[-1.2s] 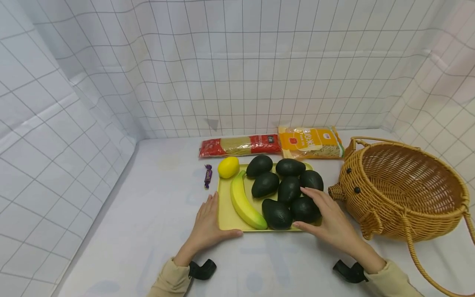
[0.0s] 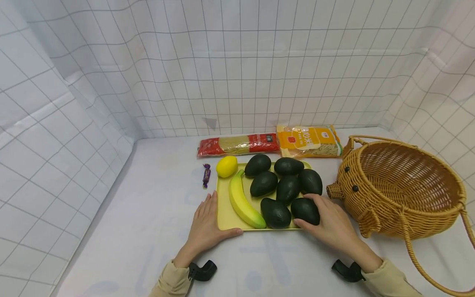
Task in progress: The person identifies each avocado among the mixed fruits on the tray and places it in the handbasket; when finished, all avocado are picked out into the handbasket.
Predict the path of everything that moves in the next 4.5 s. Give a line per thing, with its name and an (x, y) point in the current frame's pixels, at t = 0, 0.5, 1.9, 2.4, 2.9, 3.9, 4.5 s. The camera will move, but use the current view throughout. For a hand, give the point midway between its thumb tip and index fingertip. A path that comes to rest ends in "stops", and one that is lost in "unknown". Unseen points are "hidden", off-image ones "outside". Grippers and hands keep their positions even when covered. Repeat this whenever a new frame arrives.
dark green avocado: (305, 210) (308, 208) (380, 174) (403, 166) (414, 164) (394, 198) (394, 198)
right hand: (292, 208) (295, 204) (367, 171) (390, 162) (398, 159) (391, 163) (350, 193)

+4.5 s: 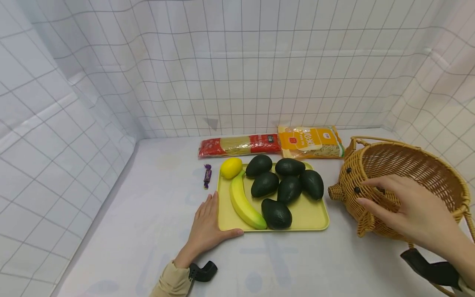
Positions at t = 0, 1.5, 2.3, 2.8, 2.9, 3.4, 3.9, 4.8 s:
dark green avocado: (277, 214) (277, 214) (276, 214) (276, 213) (276, 213) (278, 212) (281, 205) (309, 187)
right hand: (352, 194) (265, 210) (263, 213) (263, 212) (263, 212) (264, 210) (268, 203) (296, 185)

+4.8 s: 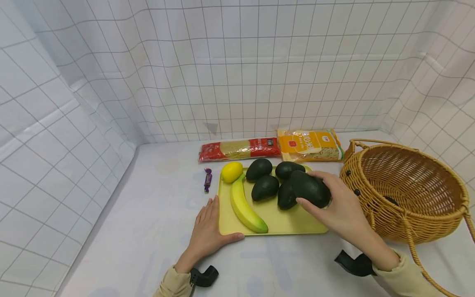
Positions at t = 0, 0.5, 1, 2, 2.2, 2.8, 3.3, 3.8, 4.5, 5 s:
dark green avocado: (310, 189) (353, 175) (386, 173) (405, 170) (403, 171) (371, 177) stops
right hand: (296, 187) (337, 173) (371, 171) (388, 166) (386, 167) (387, 170) (370, 178) (344, 180) (306, 178) (299, 179)

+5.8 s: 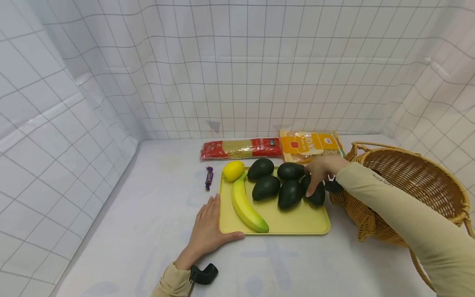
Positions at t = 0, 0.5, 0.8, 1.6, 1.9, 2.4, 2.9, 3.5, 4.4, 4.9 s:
dark green avocado: (314, 191) (313, 190) (314, 188) (313, 169) (316, 163) (345, 145) (386, 146) (402, 158) (399, 173) (394, 205)
right hand: (297, 184) (298, 188) (298, 184) (297, 166) (300, 159) (330, 138) (370, 136) (385, 149) (386, 163) (382, 164)

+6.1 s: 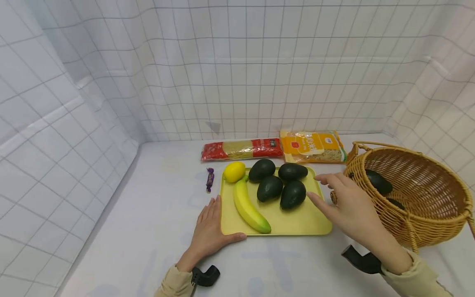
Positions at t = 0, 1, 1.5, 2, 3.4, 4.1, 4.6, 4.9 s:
dark green avocado: (292, 196) (292, 196) (293, 196) (293, 198) (303, 189) (334, 167) (379, 155) (398, 155)
right hand: (304, 188) (284, 186) (281, 184) (281, 186) (289, 180) (319, 158) (364, 146) (382, 144)

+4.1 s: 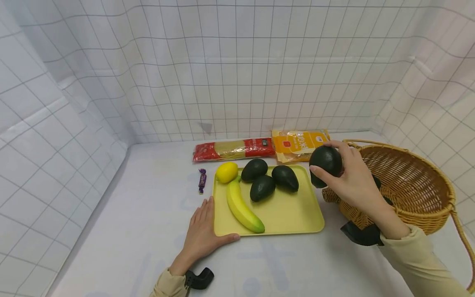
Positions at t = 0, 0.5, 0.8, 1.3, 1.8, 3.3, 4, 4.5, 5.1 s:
dark green avocado: (326, 166) (368, 153) (386, 152) (396, 157) (384, 166) hidden (396, 197) stops
right hand: (311, 157) (354, 144) (371, 142) (380, 145) (379, 149) (301, 162) (279, 166) (272, 171) (271, 179)

